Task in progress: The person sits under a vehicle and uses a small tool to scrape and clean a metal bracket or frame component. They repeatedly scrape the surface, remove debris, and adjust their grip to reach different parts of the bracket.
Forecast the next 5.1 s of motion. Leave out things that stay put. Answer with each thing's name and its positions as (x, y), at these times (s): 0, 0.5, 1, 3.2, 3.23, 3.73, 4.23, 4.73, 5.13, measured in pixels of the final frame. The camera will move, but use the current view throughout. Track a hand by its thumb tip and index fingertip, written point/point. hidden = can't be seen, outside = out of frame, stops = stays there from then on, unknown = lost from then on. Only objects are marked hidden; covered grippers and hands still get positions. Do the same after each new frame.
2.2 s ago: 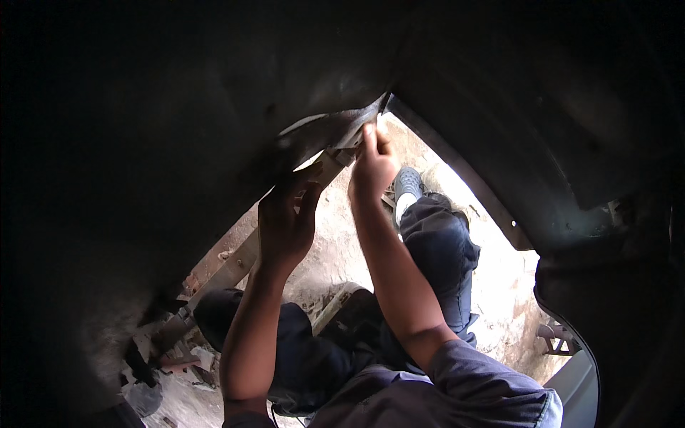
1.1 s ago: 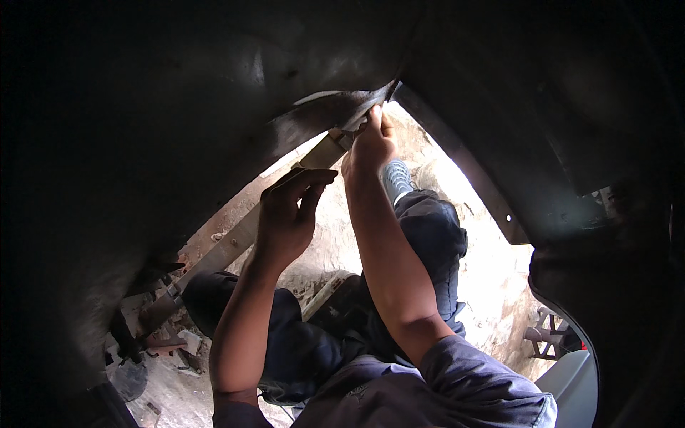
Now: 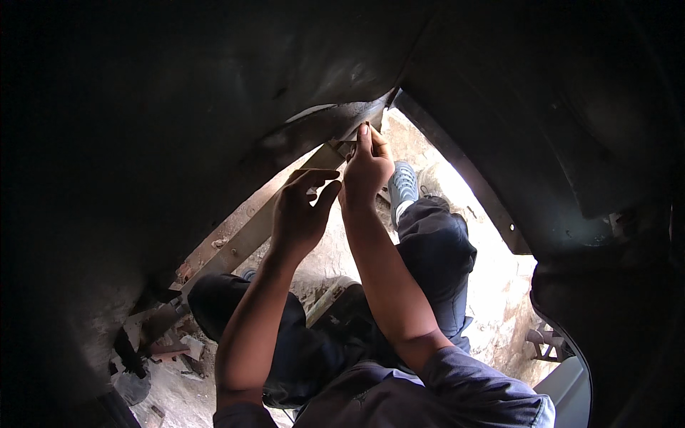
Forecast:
small folded sandpaper piece: (369, 127) (380, 118) (363, 135) (363, 141) (363, 141) (348, 146) (352, 140) (343, 142) (347, 143)
left hand: (337, 182)/(334, 174) (322, 171)/(309, 156) (322, 180)/(316, 169) (313, 184)/(310, 178) (311, 185)/(308, 179) (321, 174)/(318, 168) (307, 178)/(307, 171) (310, 177)/(310, 171) (305, 173)/(302, 168)
right hand: (365, 125)/(359, 126) (377, 116)/(377, 116) (360, 134)/(358, 133) (360, 137)/(359, 139) (360, 138)/(359, 140) (356, 140)/(354, 138) (362, 137)/(359, 136) (354, 137)/(348, 137) (358, 135)/(349, 137)

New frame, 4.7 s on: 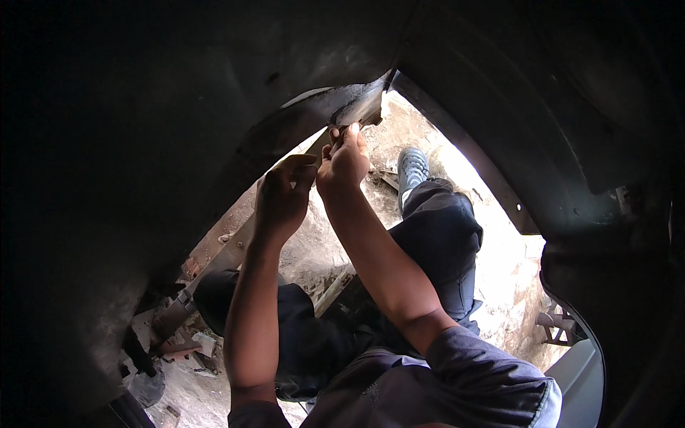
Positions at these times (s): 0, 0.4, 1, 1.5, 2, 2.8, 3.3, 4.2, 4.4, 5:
small folded sandpaper piece: (345, 131) (349, 132) (353, 128) (346, 138) (349, 144) (336, 165) (337, 165) (335, 168) (343, 170) (389, 79)
left hand: (312, 166)/(313, 161) (308, 163)/(305, 159) (304, 172)/(309, 164) (307, 167)/(307, 161) (340, 161)/(340, 160) (321, 159)/(319, 151) (332, 165)/(328, 156) (332, 161)/(333, 152) (326, 160)/(329, 155) (331, 160)/(337, 159)
right hand: (355, 125)/(349, 125) (359, 123)/(351, 125) (360, 121)/(353, 125) (358, 127)/(348, 129) (354, 138)/(343, 142) (343, 151)/(340, 139) (344, 156)/(342, 149) (344, 163)/(349, 156) (344, 151)/(339, 150) (385, 90)/(391, 84)

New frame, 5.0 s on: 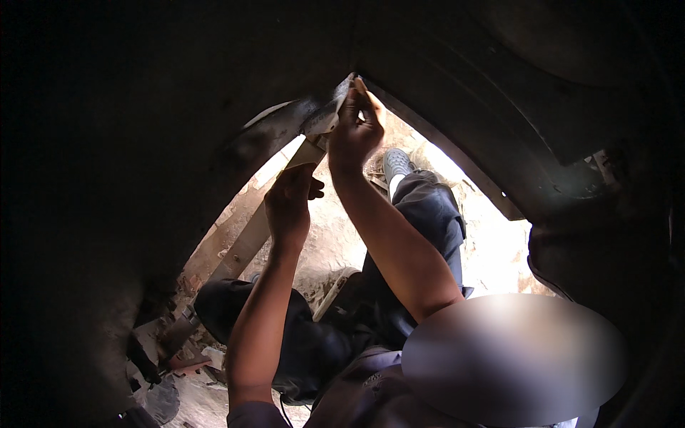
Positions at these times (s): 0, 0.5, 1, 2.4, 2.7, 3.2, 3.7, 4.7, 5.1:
small folded sandpaper piece: (354, 83) (354, 84) (355, 83) (353, 82) (353, 82) (344, 95) (331, 117) (348, 109) (345, 105)
left hand: (306, 169)/(314, 167) (278, 175)/(288, 175) (285, 170)/(297, 170) (285, 176)/(294, 173) (288, 179)/(297, 177) (290, 175)/(299, 173) (289, 179)/(298, 177) (301, 176)/(303, 172) (297, 177)/(298, 172)
right hand: (351, 95)/(357, 88) (305, 117)/(356, 86) (298, 119)/(348, 79) (303, 131)/(352, 79) (292, 141)/(344, 85) (294, 148)/(336, 93) (302, 153)/(339, 99) (313, 133)/(344, 100) (321, 129)/(339, 98)

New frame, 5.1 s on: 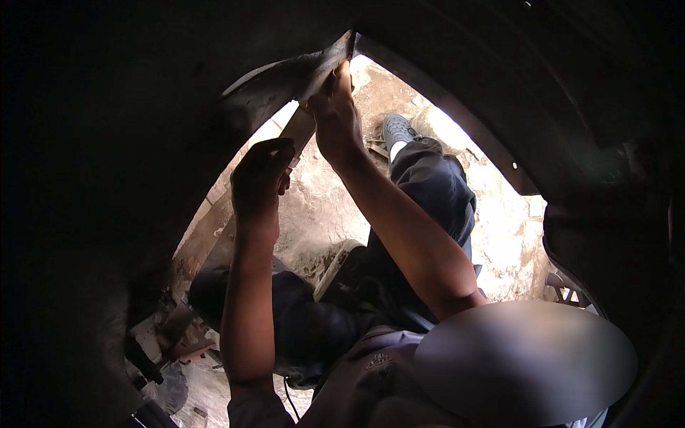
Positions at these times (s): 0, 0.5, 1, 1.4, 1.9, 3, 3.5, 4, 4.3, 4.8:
small folded sandpaper piece: (342, 68) (342, 71) (347, 71) (347, 67) (346, 67) (348, 69) (350, 81) (322, 101) (320, 103) (316, 104)
left hand: (291, 149)/(292, 143) (293, 149)/(292, 143) (290, 146)/(293, 142) (282, 148)/(287, 144) (286, 150)/(290, 150) (293, 149)/(298, 146) (295, 147)/(300, 143) (291, 138)/(298, 136) (299, 133)/(300, 124) (311, 121)/(311, 111)
right hand: (315, 95)/(335, 61) (319, 86)/(338, 62) (331, 82)/(348, 67) (325, 78)/(333, 67) (325, 80)/(329, 64) (331, 76)/(325, 70) (313, 98)/(333, 79) (318, 98)/(332, 85) (324, 95)/(334, 85) (329, 105)/(331, 98)

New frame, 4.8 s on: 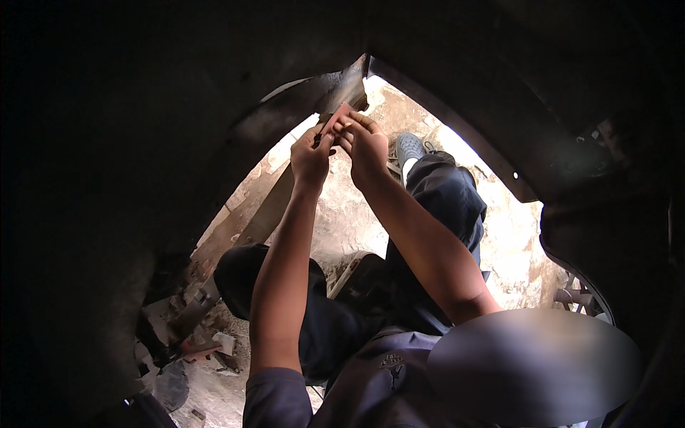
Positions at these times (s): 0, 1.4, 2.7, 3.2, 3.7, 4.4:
small folded sandpaper piece: (335, 119) (324, 164) (320, 165) (324, 162) (313, 158) (378, 66)
left hand: (329, 134)/(329, 125) (312, 162)/(312, 153) (303, 149)/(301, 153) (308, 149)/(307, 152) (301, 146)/(308, 151) (322, 137)/(328, 137)
right hand: (347, 120)/(348, 114) (325, 152)/(326, 153) (318, 151)/(322, 147) (318, 149)/(320, 144) (317, 163)/(317, 150) (370, 62)/(371, 64)

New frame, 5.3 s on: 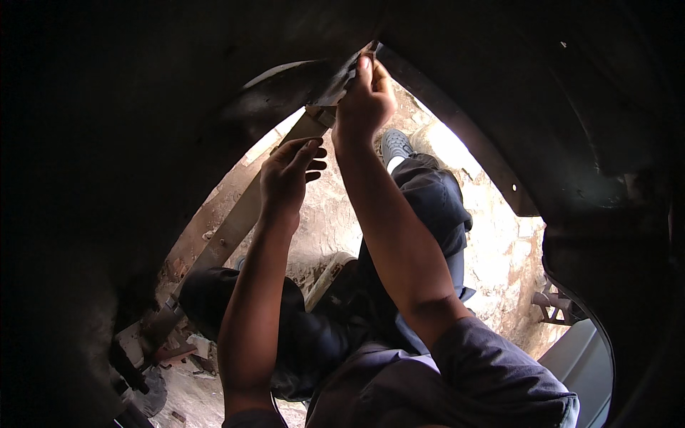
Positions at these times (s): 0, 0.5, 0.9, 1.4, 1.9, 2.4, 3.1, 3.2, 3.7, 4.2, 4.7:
small folded sandpaper piece: (370, 60) (381, 49) (377, 51) (372, 67) (374, 54) (383, 50) (383, 50) (388, 52) (386, 50) (377, 50) (373, 57)
left hand: (313, 139)/(320, 139) (317, 138)/(323, 135) (315, 141)/(321, 138) (301, 144)/(307, 143) (306, 142)/(312, 141) (299, 145)/(304, 142) (286, 137)/(295, 135) (288, 138)/(296, 136) (294, 147)/(299, 143) (288, 146)/(296, 144) (287, 144)/(296, 144)
right hand: (367, 56)/(364, 54) (374, 48)/(370, 51) (371, 49)/(368, 53) (368, 58)/(370, 61) (368, 53)/(369, 54) (371, 50)/(372, 52) (372, 53)/(373, 55) (380, 45)/(382, 47) (380, 43)/(382, 50) (371, 51)/(376, 53) (368, 54)/(371, 54)

